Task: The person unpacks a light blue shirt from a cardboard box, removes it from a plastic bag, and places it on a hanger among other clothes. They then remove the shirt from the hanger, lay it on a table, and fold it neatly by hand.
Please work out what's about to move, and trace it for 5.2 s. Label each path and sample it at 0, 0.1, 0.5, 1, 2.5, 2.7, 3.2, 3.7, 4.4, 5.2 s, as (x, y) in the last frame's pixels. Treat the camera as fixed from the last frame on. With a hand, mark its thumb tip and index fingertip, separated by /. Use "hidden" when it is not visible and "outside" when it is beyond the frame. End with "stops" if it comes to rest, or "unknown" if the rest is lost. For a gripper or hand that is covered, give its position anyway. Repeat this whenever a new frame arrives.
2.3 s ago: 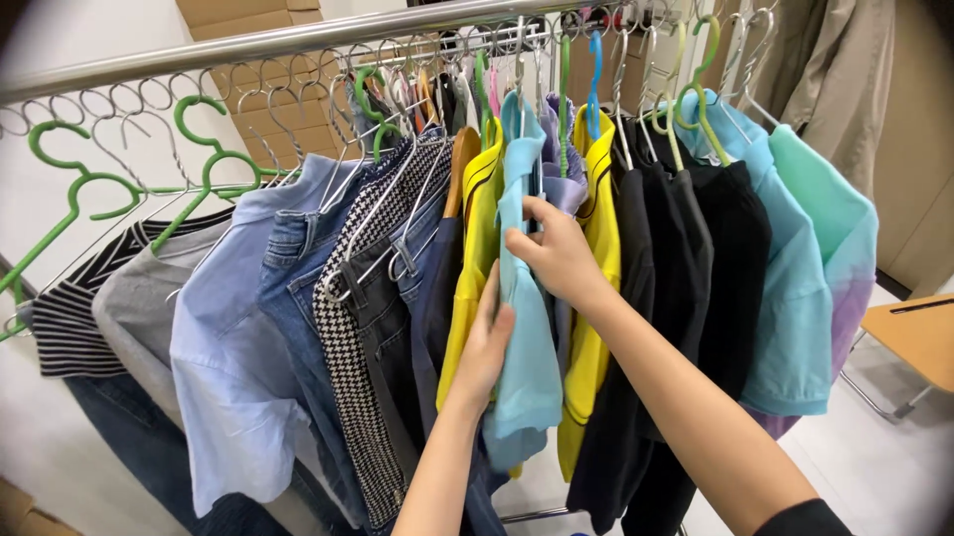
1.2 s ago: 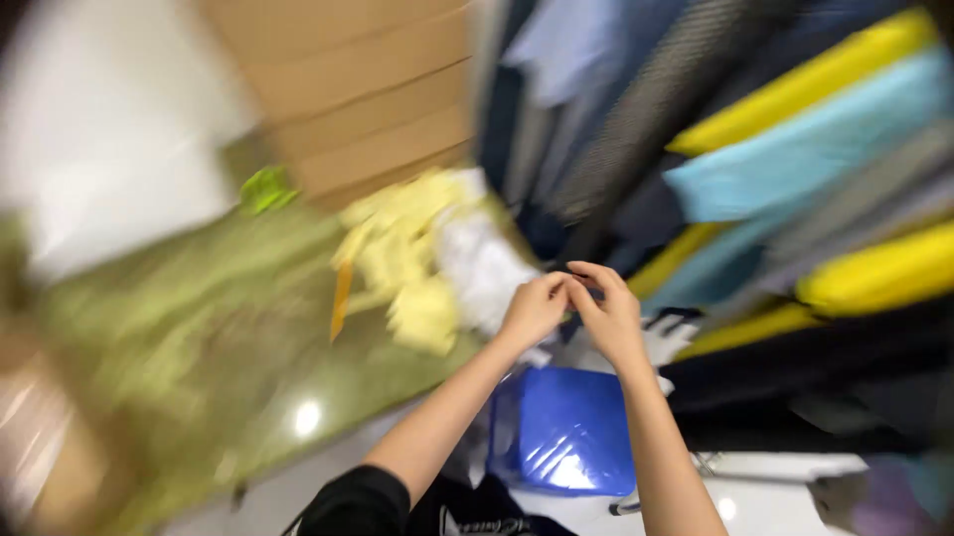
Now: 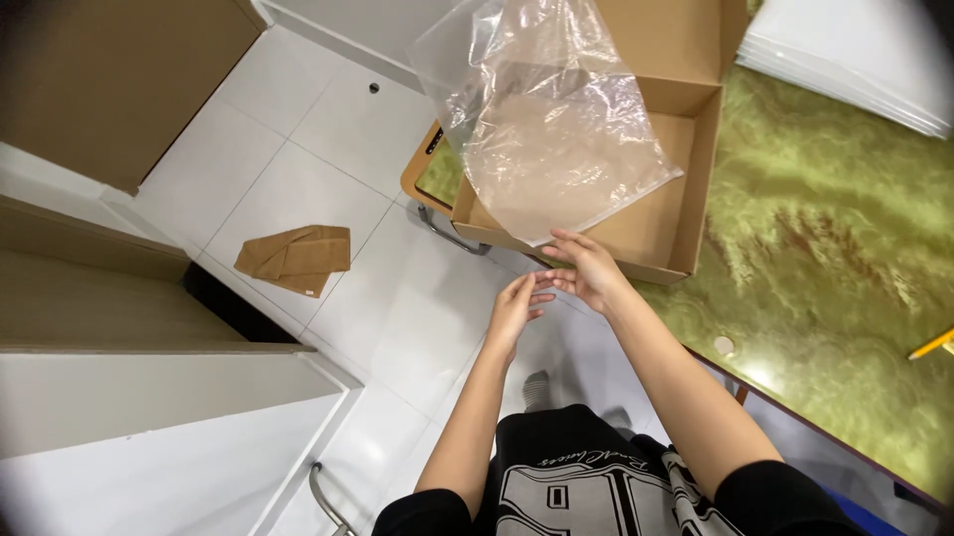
clear plastic zip bag: (549, 119) (549, 119) (540, 151) (508, 196) (619, 258) (621, 262) (616, 265) (602, 267) (581, 284) (536, 311)
left hand: (532, 274)/(548, 274) (527, 268)/(540, 270) (515, 233)/(524, 235) (526, 266)/(535, 252) (480, 253)/(478, 255) (483, 248)/(483, 252) (472, 221)/(472, 225) (419, 261)/(408, 255) (534, 243)/(537, 248) (474, 249)/(482, 264)
right hand: (556, 242)/(555, 232) (551, 240)/(551, 226) (575, 267)/(569, 272) (617, 251)/(650, 211) (785, 233)/(780, 225) (772, 229)/(767, 225) (769, 226)/(761, 219) (729, 192)/(725, 202) (550, 235)/(538, 224) (481, 243)/(489, 252)

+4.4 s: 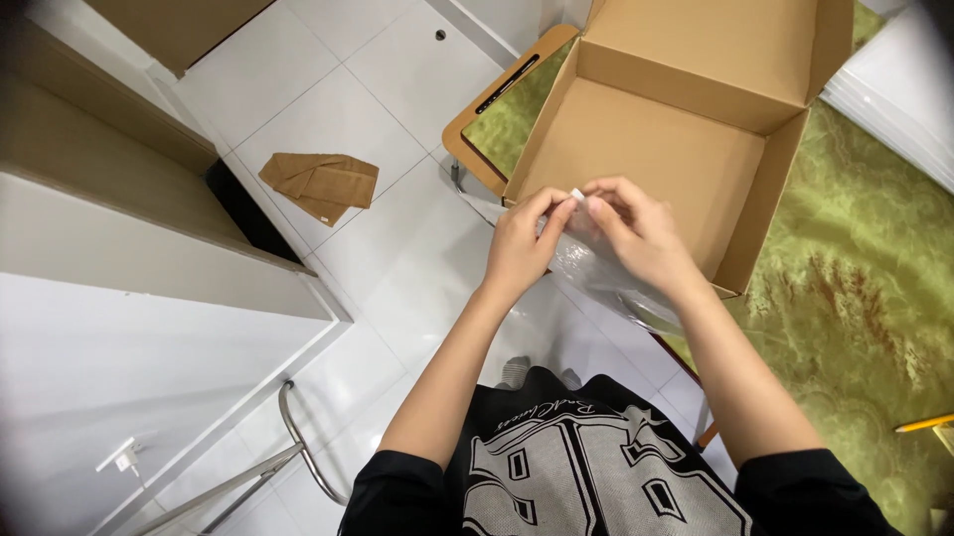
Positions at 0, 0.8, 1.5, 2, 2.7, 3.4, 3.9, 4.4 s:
clear plastic zip bag: (596, 275) (536, 295) (547, 280) (594, 199) (700, 227) (702, 263) (716, 258) (769, 219)
left hand: (576, 204)/(577, 210) (518, 190)/(520, 209) (491, 150)/(501, 164) (467, 96)/(473, 120) (621, 43)/(618, 44) (586, 239)/(570, 241) (603, 195)/(591, 205) (761, 135)/(794, 124)
right hand: (593, 202)/(583, 189) (525, 189)/(529, 202) (547, 224)/(551, 230) (767, 217)/(760, 223) (818, 253)/(805, 261) (780, 333)/(763, 328) (859, 329)/(854, 341) (928, 267)/outside

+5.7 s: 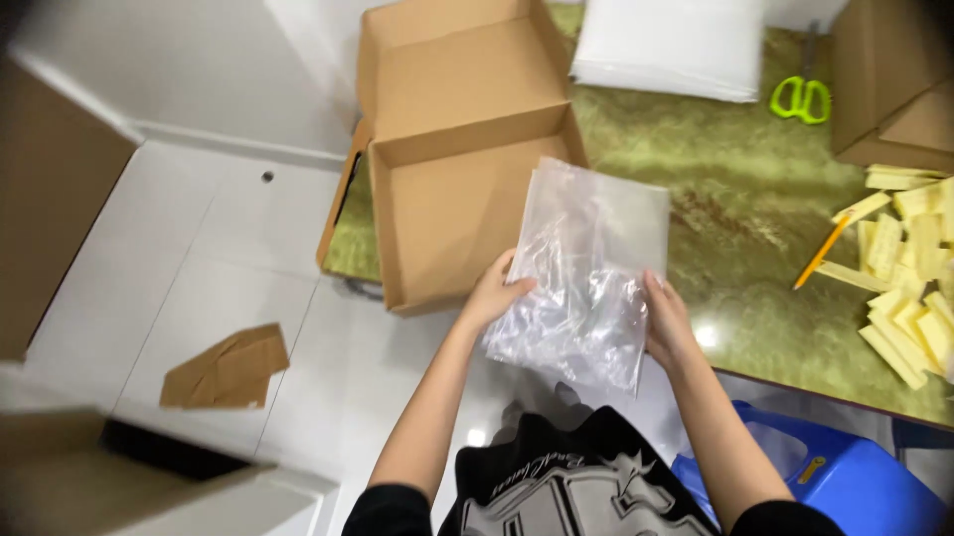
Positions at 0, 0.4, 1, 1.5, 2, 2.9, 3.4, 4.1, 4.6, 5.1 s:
clear plastic zip bag: (581, 275) (657, 234) (716, 10) (682, 20) outside (657, 22) stops
cardboard box with hinged lid: (470, 171) (470, 171) (470, 171) (470, 171) (482, 151) (489, 144) (487, 143) (486, 169) (483, 195) (483, 192)
left hand: (536, 279)/(525, 245) (600, 227)/(601, 211) (538, 123)/(527, 108) (535, 225)/(513, 186) (551, 232)/(521, 199) (480, 295)/(471, 290) (482, 289)/(479, 278) (388, 266)/(355, 254) (379, 241)/(376, 241) (386, 251)/(381, 247)
right hand: (641, 268)/(637, 270) (700, 263)/(695, 258) (728, 68)/(729, 77) (671, 75)/(672, 70) (600, 55)/(597, 72) (589, 54)/(590, 64) (579, 99)/(579, 112) (605, 174)/(601, 149) (609, 280)/(620, 228) (612, 217)/(609, 209)

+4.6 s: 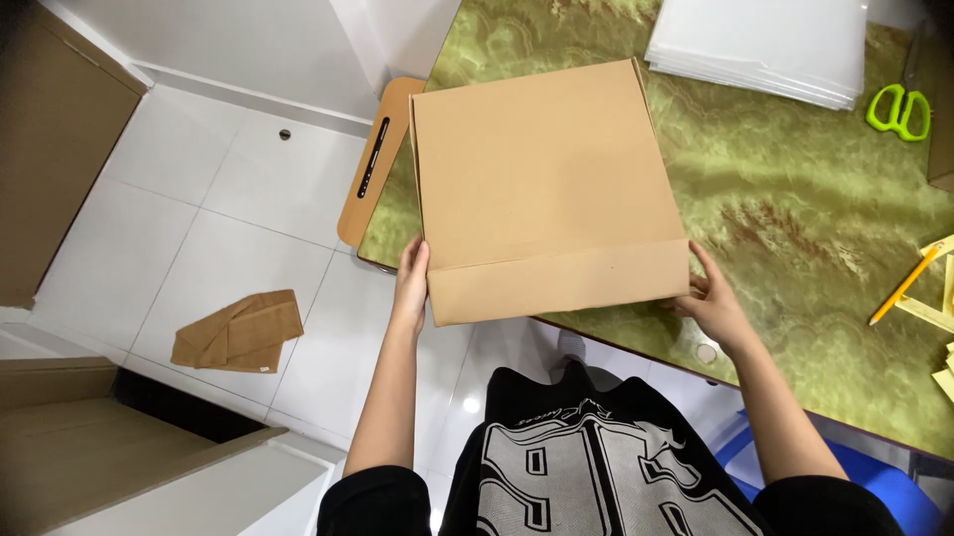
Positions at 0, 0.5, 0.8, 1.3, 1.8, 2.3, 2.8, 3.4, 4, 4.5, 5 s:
cardboard box with hinged lid: (544, 194) (538, 188) (547, 185) (659, 133) (637, 142) (627, 136) (633, 140) (652, 153) (671, 184) (626, 211) (636, 214)
left hand: (425, 236)/(417, 232) (429, 244)/(420, 238) (396, 209)/(421, 218) (398, 107)/(458, 111) (415, 114)/(425, 110) (410, 116)/(433, 88) (420, 118)/(433, 97) (447, 86)/(472, 69) (468, 191)/(456, 161) (470, 258)/(471, 257) (512, 265)/(494, 259)
right hand: (670, 299)/(689, 242) (680, 228)/(675, 218) (704, 191)/(680, 213) outside/(865, 64) outside/(867, 95) outside/(873, 86) outside/(900, 75) outside/(930, 65) (912, 200)/(931, 176) (769, 312)/(766, 309) (742, 301)/(752, 307)

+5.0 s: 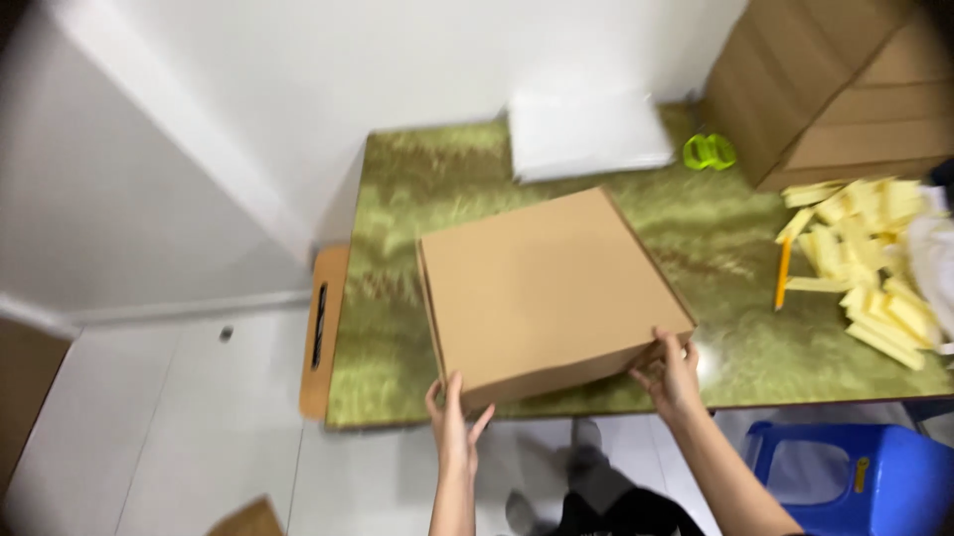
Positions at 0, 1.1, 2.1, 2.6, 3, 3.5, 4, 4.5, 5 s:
cardboard box with hinged lid: (549, 295) hidden outside hidden hidden hidden hidden hidden hidden
left hand: (457, 377)/(443, 379) outside outside outside outside (643, 295)/(614, 278) (634, 375)/(611, 346) (623, 335)/(588, 292) (624, 334)/(586, 291)

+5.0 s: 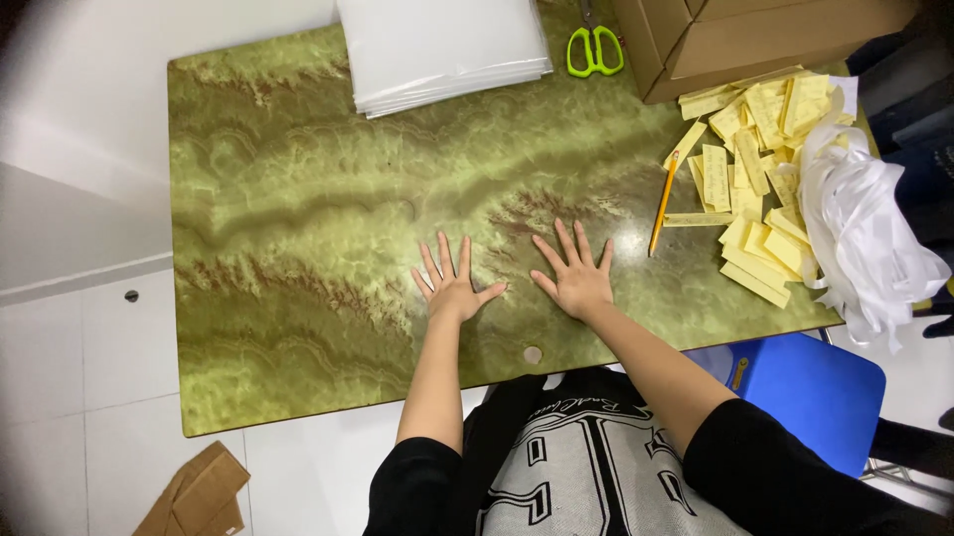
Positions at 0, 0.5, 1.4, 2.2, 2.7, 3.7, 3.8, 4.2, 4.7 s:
left hand: (507, 285)/(467, 236) (499, 283)/(469, 243) (811, 342)/(809, 303) unknown
right hand: (530, 272)/(534, 237) (548, 273)/(561, 240) outside unknown

